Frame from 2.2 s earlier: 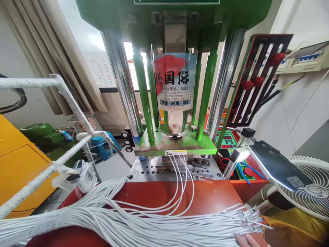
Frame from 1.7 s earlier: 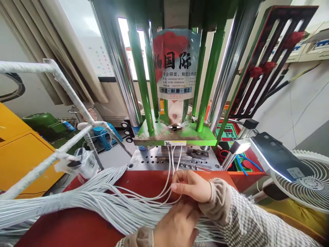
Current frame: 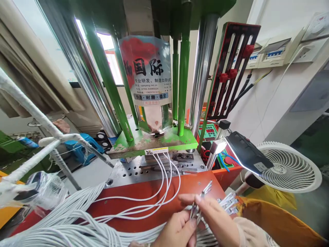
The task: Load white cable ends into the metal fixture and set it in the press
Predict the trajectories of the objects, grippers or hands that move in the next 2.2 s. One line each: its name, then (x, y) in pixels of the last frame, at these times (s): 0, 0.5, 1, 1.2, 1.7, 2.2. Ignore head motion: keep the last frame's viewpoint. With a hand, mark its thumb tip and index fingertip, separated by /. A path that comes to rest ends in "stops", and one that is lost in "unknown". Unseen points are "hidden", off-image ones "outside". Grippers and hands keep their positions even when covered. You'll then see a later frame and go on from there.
metal fixture bar: (181, 172) (180, 164) (183, 177) (185, 184) (184, 182) (183, 182)
small bunch of white cables: (195, 211) (182, 188) (178, 193) (179, 194) (178, 192) (176, 195)
left hand: (201, 221)/(204, 235) (185, 187)/(188, 195) (183, 192)/(182, 202) (183, 194)/(183, 204) (184, 187)/(184, 200) (184, 190)/(180, 205)
right hand: (202, 186)/(187, 189) (184, 175)/(180, 172) unknown

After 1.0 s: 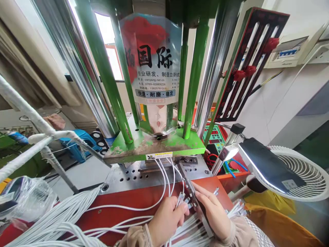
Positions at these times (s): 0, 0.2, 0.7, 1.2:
metal fixture bar: (188, 185) (191, 194) (189, 191) (188, 191)

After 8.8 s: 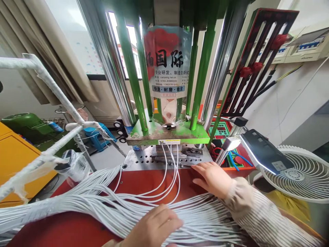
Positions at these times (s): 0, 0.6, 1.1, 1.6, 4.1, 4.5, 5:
small bunch of white cables: hidden (191, 183) (198, 210) hidden (181, 187) (184, 186) (182, 184)
right hand: (196, 182)/(193, 169) (213, 188)/(201, 176) (202, 190)/(191, 203) (191, 184)/(179, 185) (189, 184)/(188, 167) stops

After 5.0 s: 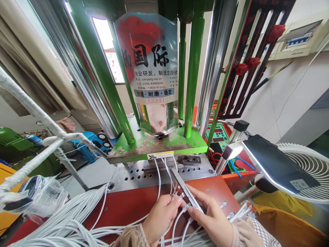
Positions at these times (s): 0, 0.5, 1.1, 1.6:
left hand: (183, 194)/(184, 208) (182, 195)/(184, 208) (175, 188)/(177, 200) (175, 190)/(177, 202)
right hand: (189, 206)/(184, 183) (190, 207)/(184, 184) (190, 206)/(182, 185) (189, 213)/(183, 188)

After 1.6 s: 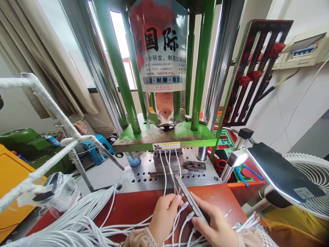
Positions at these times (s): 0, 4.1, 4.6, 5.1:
metal fixture bar: (192, 202) (194, 212) (175, 155) hidden
small bunch of white cables: (182, 213) (180, 233) (170, 167) (169, 174)
left hand: (180, 195)/(182, 208) outside/(168, 226) (176, 183)/(174, 190) (167, 161)/(170, 151)
right hand: (195, 220)/(188, 194) (210, 239)/(212, 233) (189, 154)/(189, 156) unknown

